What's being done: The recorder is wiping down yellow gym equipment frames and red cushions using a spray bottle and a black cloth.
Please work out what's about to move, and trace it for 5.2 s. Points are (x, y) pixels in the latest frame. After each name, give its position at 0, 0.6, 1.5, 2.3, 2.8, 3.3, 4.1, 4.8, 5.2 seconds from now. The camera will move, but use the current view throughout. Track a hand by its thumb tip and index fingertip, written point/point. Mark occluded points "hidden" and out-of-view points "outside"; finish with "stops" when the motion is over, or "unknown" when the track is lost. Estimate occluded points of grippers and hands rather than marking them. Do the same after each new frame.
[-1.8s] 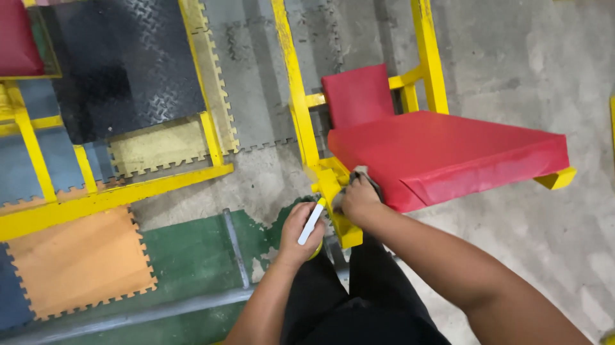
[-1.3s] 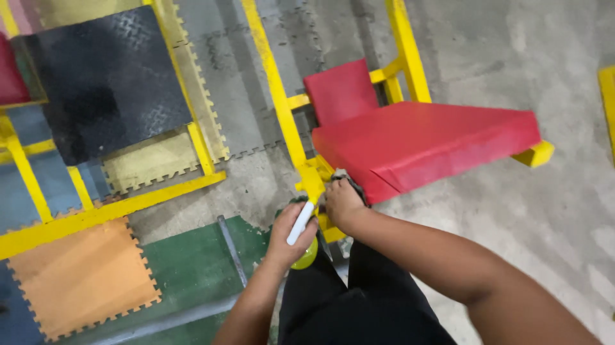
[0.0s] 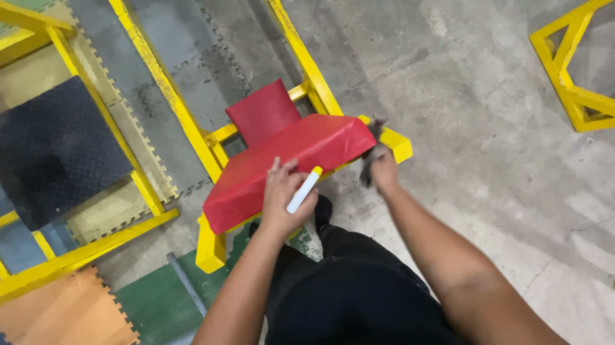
yellow spray bottle with white head: (301, 196) (297, 210) (309, 243) (314, 212) (323, 204) (320, 210) (291, 253) (266, 257) (245, 255)
black and grey cloth: (372, 155) (372, 171) (370, 184) (367, 180) (354, 162) (375, 189) (356, 187) (346, 166) (319, 216)
left hand: (314, 194)/(311, 179) (314, 194)/(307, 175) (326, 223)/(319, 217) (334, 194)/(326, 189) (348, 193)/(342, 190) (357, 198)/(348, 191) (308, 235)/(300, 227) (283, 239)/(274, 230) (264, 243)/(257, 231)
right hand: (368, 151)/(369, 147) (388, 175)/(376, 159) (380, 194)/(373, 179) (376, 191)/(367, 178) (362, 172)/(358, 158) (383, 203)/(375, 188) (370, 194)/(353, 186) (346, 183)/(341, 168) (328, 224)/(317, 218)

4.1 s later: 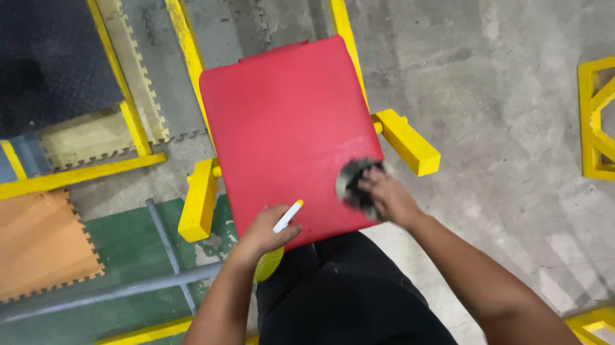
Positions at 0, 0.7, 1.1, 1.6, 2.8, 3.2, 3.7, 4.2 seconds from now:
yellow spray bottle with white head: (276, 241) (248, 240) (226, 232) (228, 241) (258, 271) (259, 272) (280, 268) (303, 255)
black and grey cloth: (360, 187) (356, 163) (313, 208) (286, 220) (299, 190) (229, 172) (238, 159) (276, 215)
left hand: (298, 228)/(292, 216) (271, 226)/(263, 213) (249, 225)/(244, 209) (251, 231)/(246, 210) (260, 252)/(239, 242) (261, 255)/(244, 248) (281, 252)/(250, 254) (296, 241)/(281, 244)
right hand: (372, 198)/(357, 185) (351, 180)/(350, 163) (321, 218)/(311, 209) (290, 235)/(281, 217) (315, 210)/(295, 200) (239, 186)/(221, 182) (255, 163)/(235, 156) (292, 221)/(270, 222)

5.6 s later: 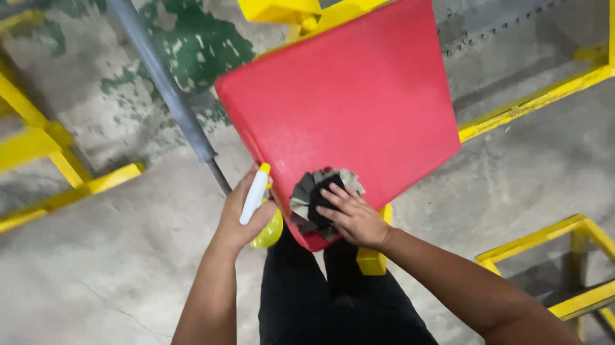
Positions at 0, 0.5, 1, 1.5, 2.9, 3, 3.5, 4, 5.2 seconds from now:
yellow spray bottle with white head: (260, 209) (285, 236) (297, 260) (315, 261) (332, 252) (333, 253) (334, 221) (331, 196) (343, 183)
black and grey cloth: (324, 199) (237, 101) (355, 199) (347, 198) (358, 142) (350, 116) (333, 133) (360, 167) (367, 150)
left hand: (270, 205)/(262, 175) (293, 230)/(289, 211) (306, 256)/(299, 231) (326, 258)/(312, 230) (342, 243)/(324, 224) (341, 245)/(322, 227) (341, 208)/(321, 189) (339, 175)/(324, 157) (352, 167)/(331, 151)
right hand: (335, 224)/(320, 208) (238, 107)/(217, 88) (378, 212)/(355, 206) (355, 221)/(347, 198) (370, 159)/(353, 143) (353, 137)/(342, 119) (349, 149)/(325, 134) (367, 191)/(349, 173) (376, 175)/(359, 154)

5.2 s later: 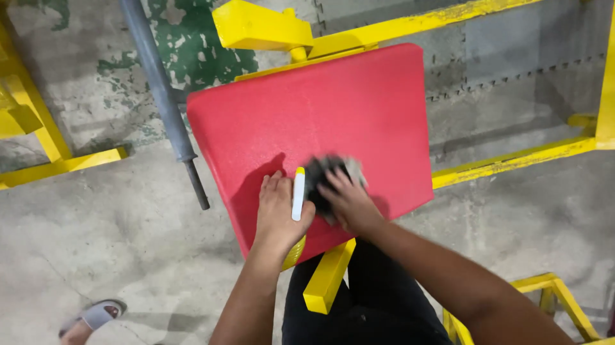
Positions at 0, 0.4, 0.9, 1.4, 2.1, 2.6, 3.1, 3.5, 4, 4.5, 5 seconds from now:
yellow spray bottle with white head: (296, 217) (304, 216) (305, 214) (297, 215) (299, 228) (304, 240) (302, 239) (304, 241) (304, 240) (300, 245) (300, 245)
black and grey cloth: (332, 185) (323, 80) (327, 171) (325, 168) (312, 173) (398, 199) (433, 191) (358, 224) (344, 206) (357, 191) (357, 115)
left hand: (308, 203)/(291, 183) (313, 206)/(300, 188) (313, 202)/(298, 180) (306, 204)/(295, 185) (314, 221)/(302, 200) (324, 235)/(309, 211) (328, 239)/(315, 211) (330, 242)/(318, 214) (328, 241)/(316, 217) (329, 232)/(317, 214) (327, 235)/(318, 218)
right hand: (337, 211)/(322, 188) (321, 96)/(316, 66) (330, 195)/(317, 174) (330, 196)/(312, 174) (314, 198)/(302, 174) (386, 215)/(392, 198) (424, 205)/(436, 189) (359, 243)/(354, 225) (342, 231)/(336, 212) (352, 214)/(352, 192) (350, 141)/(349, 114)

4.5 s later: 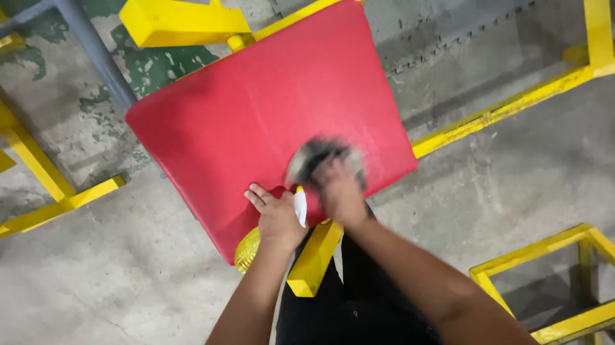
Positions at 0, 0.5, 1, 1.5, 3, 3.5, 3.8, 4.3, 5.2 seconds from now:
yellow spray bottle with white head: (274, 230) (272, 230) (273, 230) (267, 164) (273, 178) stops
black and grey cloth: (325, 166) (299, 87) (284, 73) (317, 165) (344, 167) (305, 57) (339, 122) (337, 116) (385, 147)
left hand: (301, 212)/(286, 196) (298, 215)/(287, 199) (300, 217)/(286, 198) (269, 144)/(256, 136) (300, 160)/(292, 131) (303, 164)/(289, 142) (305, 156)/(289, 142) (298, 161)/(289, 141) (302, 166)/(284, 149)
right hand: (324, 191)/(319, 168) (301, 115)/(290, 87) (290, 97)/(273, 66) (327, 189)/(307, 171) (355, 185)/(334, 169) (315, 86)/(297, 57) (346, 146)/(330, 123) (346, 143)/(327, 118) (390, 171)/(386, 146)

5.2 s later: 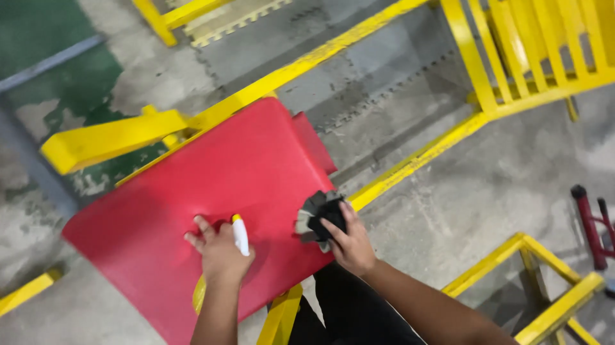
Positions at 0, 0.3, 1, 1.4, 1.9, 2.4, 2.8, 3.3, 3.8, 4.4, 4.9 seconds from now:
yellow spray bottle with white head: (220, 265) (221, 264) (238, 244) (237, 248) (234, 249) (221, 269) (198, 294) (201, 281) outside (194, 329) (222, 306)
black and grey cloth: (323, 218) (277, 135) (296, 183) (263, 118) (230, 121) (279, 191) (148, 174) (256, 112) (94, 202) (184, 151) (236, 209)
left hand: (249, 247)/(229, 232) (246, 248)/(230, 225) (256, 233)/(242, 208) (256, 230)/(243, 211) (253, 236)/(242, 211) (228, 253)/(208, 235) (198, 273)/(175, 262) (207, 264)/(184, 249) (170, 341)/(143, 328) (193, 314)/(175, 305) (225, 291)/(197, 278)
right hand: (332, 240)/(323, 220) (286, 156)/(282, 130) (303, 206)/(292, 183) (273, 146)/(266, 118) (234, 145)/(222, 116) (288, 214)/(276, 191) (140, 199)/(132, 177) (257, 125)/(251, 104) (104, 222)/(82, 206) (196, 174)/(182, 154) (259, 224)/(236, 215)

